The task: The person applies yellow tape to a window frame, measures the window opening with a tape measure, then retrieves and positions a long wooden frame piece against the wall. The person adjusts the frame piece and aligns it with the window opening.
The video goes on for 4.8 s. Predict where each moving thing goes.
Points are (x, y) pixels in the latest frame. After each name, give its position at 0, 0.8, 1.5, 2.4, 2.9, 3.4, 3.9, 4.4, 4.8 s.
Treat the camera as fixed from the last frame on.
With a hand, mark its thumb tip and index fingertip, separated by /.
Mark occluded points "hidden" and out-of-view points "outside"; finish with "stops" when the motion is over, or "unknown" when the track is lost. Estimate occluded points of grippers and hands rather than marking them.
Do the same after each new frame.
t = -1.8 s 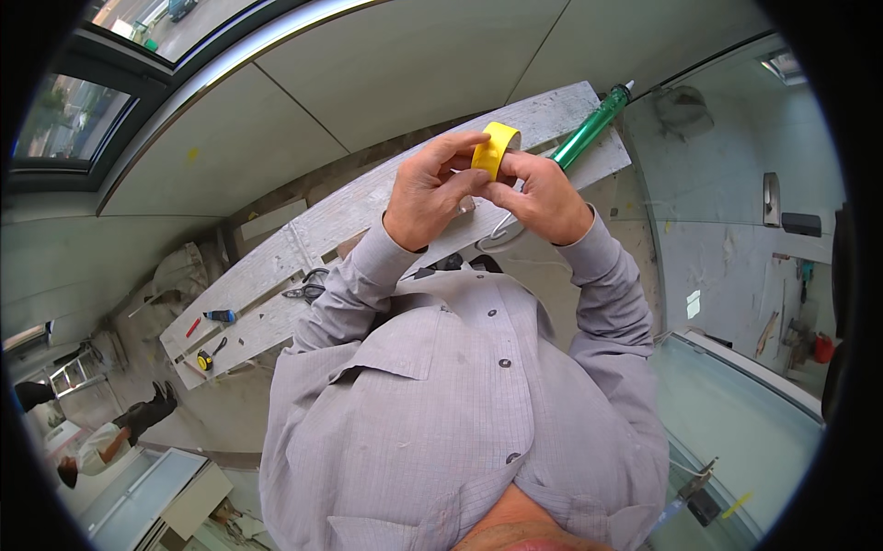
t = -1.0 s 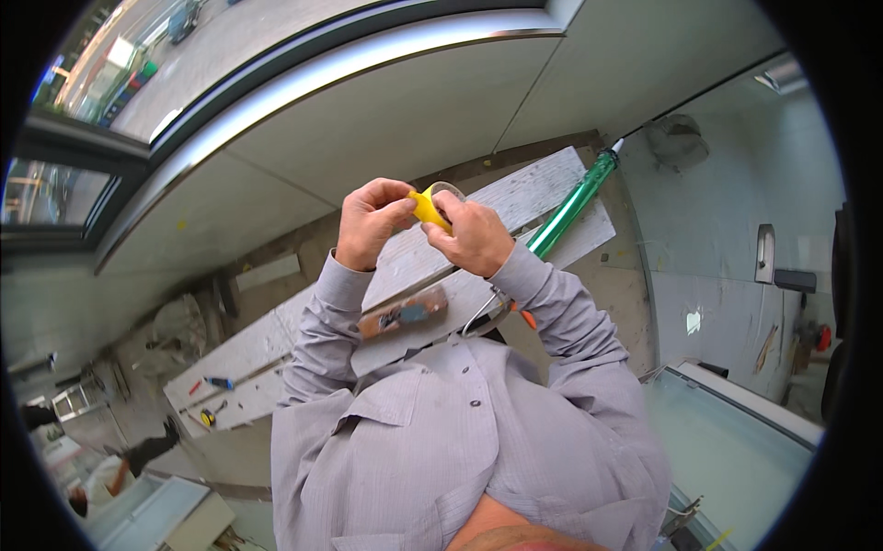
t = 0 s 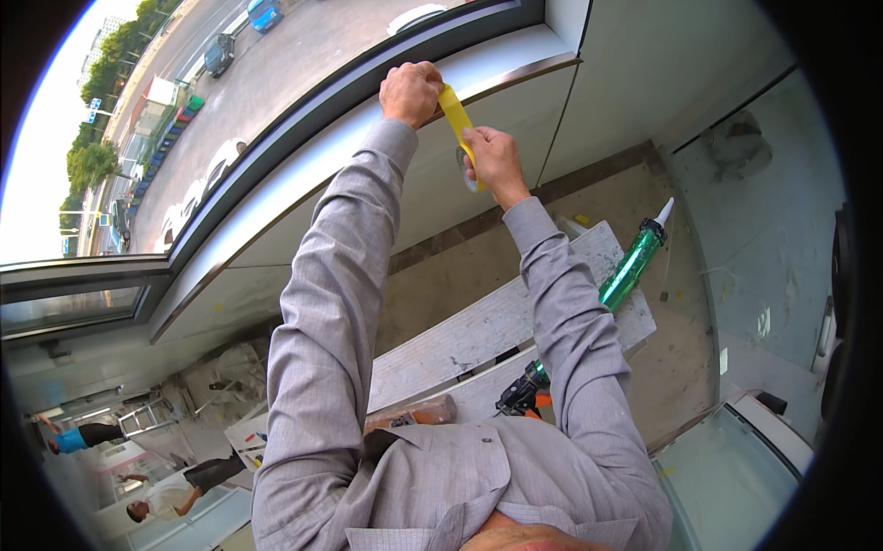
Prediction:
yellow tape roll: (470, 163) (458, 150) (462, 155) (453, 150) (460, 132) (463, 175) (392, 277) (291, 368) (250, 371)
left hand: (436, 83)/(432, 79) (458, 104)/(443, 80) (453, 103)/(443, 76) (458, 108)/(446, 79) (454, 107)/(443, 79) (456, 117)/(448, 75) (395, 304)/(398, 264) (312, 384)/(302, 377) (274, 383)/(264, 377)
right hand: (465, 127)/(460, 141) (459, 113)/(450, 129) (461, 121)/(452, 138) (457, 115)/(446, 128) (443, 122)/(446, 127) (464, 166)/(461, 176) (390, 271)/(389, 266) (280, 362)/(282, 351) (230, 367)/(237, 344)

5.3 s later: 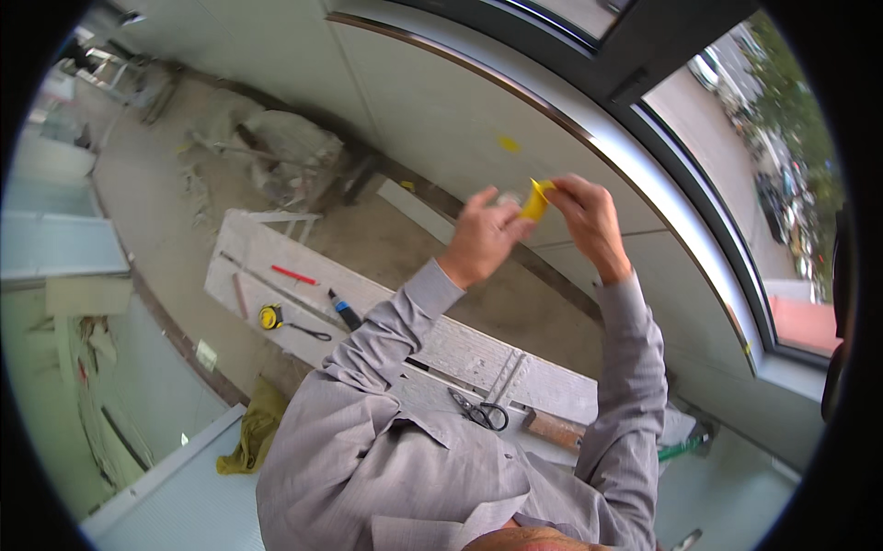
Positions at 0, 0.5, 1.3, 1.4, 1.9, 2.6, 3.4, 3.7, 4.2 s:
yellow tape roll: (524, 205) (537, 167) (540, 174) (539, 171) (546, 157) (553, 147) (553, 150) (553, 154) (554, 169)
left hand: (527, 222)/(521, 218) (551, 172)/(545, 189) (549, 174)/(545, 188) (551, 173)/(545, 185) (562, 155)/(556, 159) (568, 143)/(557, 156) (565, 141)/(559, 156) (563, 143)/(563, 158) (560, 148)/(562, 152)
right hand: (550, 191)/(547, 185) (584, 110)/(585, 109) (577, 103)/(577, 105) (578, 104)/(577, 105) (572, 135)/(576, 127) (576, 137)/(573, 133) (571, 137)/(569, 125) (571, 142)/(580, 127) (567, 139)/(579, 117)

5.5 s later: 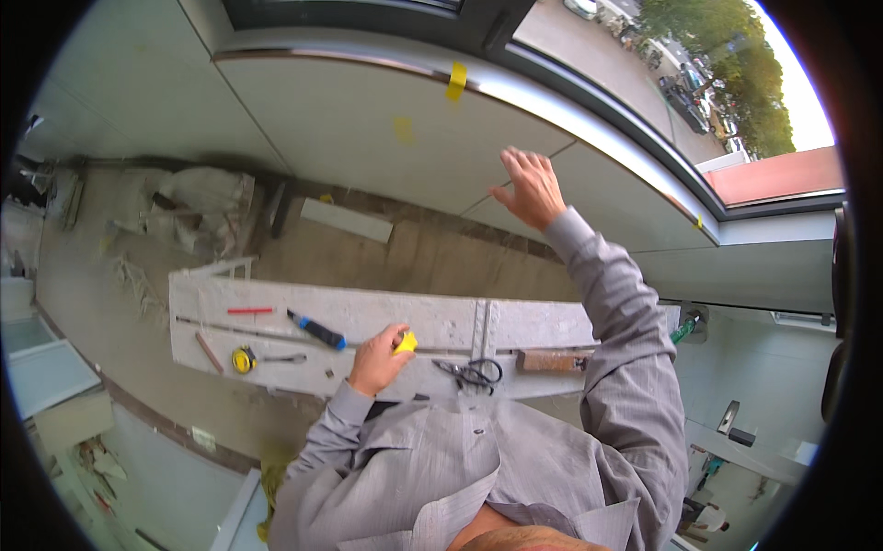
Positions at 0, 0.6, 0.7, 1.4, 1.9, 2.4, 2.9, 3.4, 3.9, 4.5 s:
yellow tape roll: (402, 342) (366, 353) (357, 345) (367, 369) stops
yellow and black tape measure: (244, 360) (244, 360) (244, 360) (244, 360) (244, 360) (244, 360) (244, 360) (244, 360) (260, 338) (175, 338)
left hand: (410, 354)/(406, 327) (356, 350)/(359, 342) (342, 343)/(344, 333) (503, 389)/(488, 384) (553, 425)/(553, 417) (543, 434)/(535, 432) (341, 385)/(322, 373) (326, 459)/(333, 460) (276, 482)/(270, 477) (139, 369)/(146, 359)
right hand: (494, 191)/(505, 151) (549, 431)/(560, 419) (547, 436)/(557, 424) (635, 526)/(634, 526) outside (662, 478)/(664, 475) (594, 443)/(597, 437) (460, 406)/(462, 394) (265, 341)/(275, 310) (196, 349)/(205, 314)

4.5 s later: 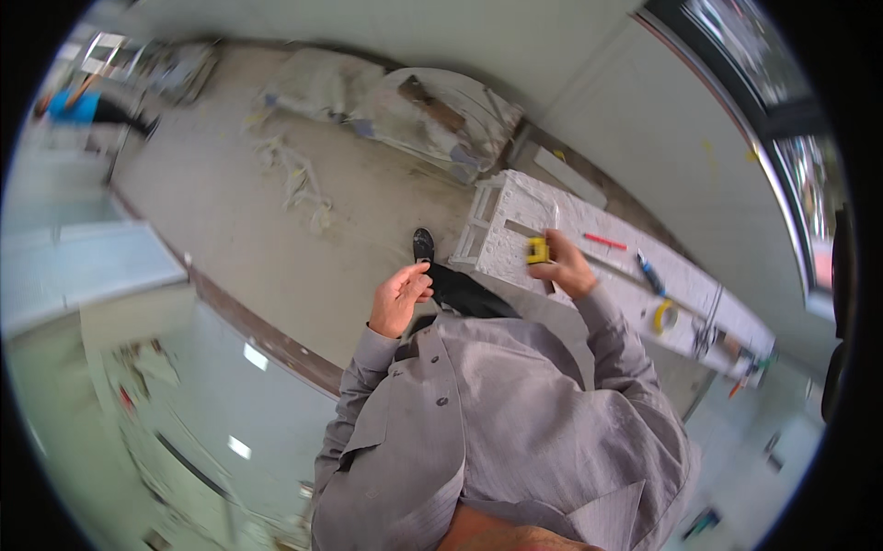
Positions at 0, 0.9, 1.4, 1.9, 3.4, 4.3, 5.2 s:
yellow and black tape measure: (538, 251) (466, 213) (577, 69) (596, 32) (601, 34) (608, 37) hidden
right hand: (524, 269)/(531, 233) (466, 209)/(465, 208) (598, 67)/(583, 67) (616, 24)/(602, 30) (615, 27)/(605, 30) (623, 31)/(613, 35) unknown

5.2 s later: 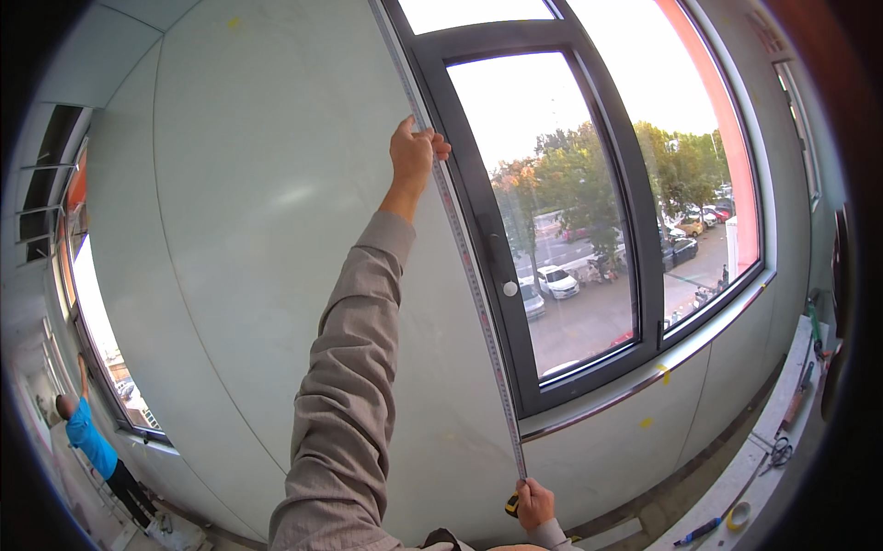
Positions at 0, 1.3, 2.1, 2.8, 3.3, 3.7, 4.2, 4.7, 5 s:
yellow and black tape measure: hidden hidden hidden (502, 484) (494, 479) (499, 477) (501, 475) (500, 469) (498, 466)
left hand: (428, 129)/(410, 118) (439, 112)/(444, 114) (418, 115)/(402, 96) (410, 122)/(405, 107) (413, 125)/(404, 111) (416, 134)/(408, 118) (417, 132)/(410, 117) (420, 140)/(406, 123) (427, 135)/(406, 119)

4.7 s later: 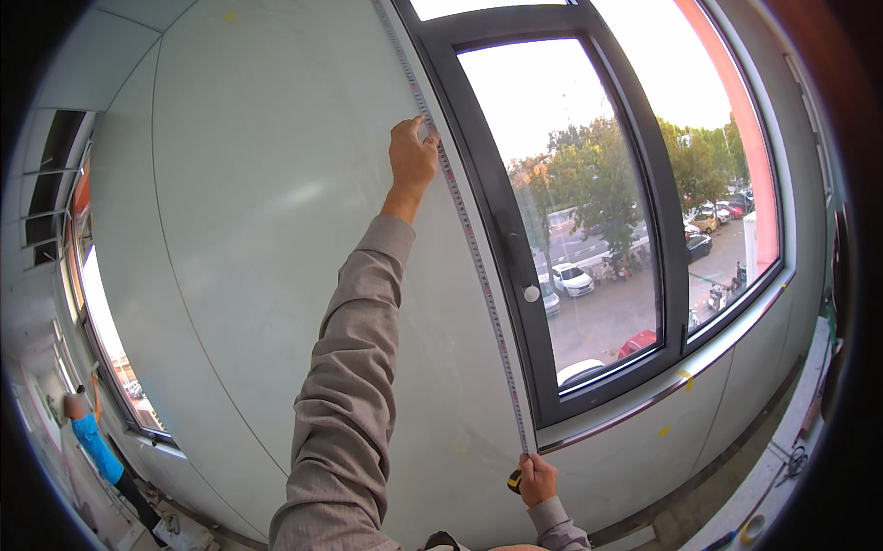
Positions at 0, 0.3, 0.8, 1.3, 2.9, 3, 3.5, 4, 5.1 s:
yellow and black tape measure: (516, 482) (514, 479) (501, 469) (495, 483) (501, 508) (502, 513) (511, 525) (538, 531) (530, 496)
left hand: (433, 134)/(418, 116) (440, 128)/(417, 112) (437, 128)/(410, 108) (420, 126)/(399, 108) (414, 127)/(395, 108) (414, 127)/(395, 108) (417, 106)/(401, 92) (421, 105)/(409, 93) (436, 132)/(407, 107)
right hand: (524, 457)/(521, 464) (521, 456)/(518, 462) (509, 445)/(506, 455) (502, 456)/(499, 465) (509, 477)/(505, 486) (510, 480)/(506, 489) (521, 492)/(516, 500) (551, 498)/(545, 507) (539, 471)/(532, 479)

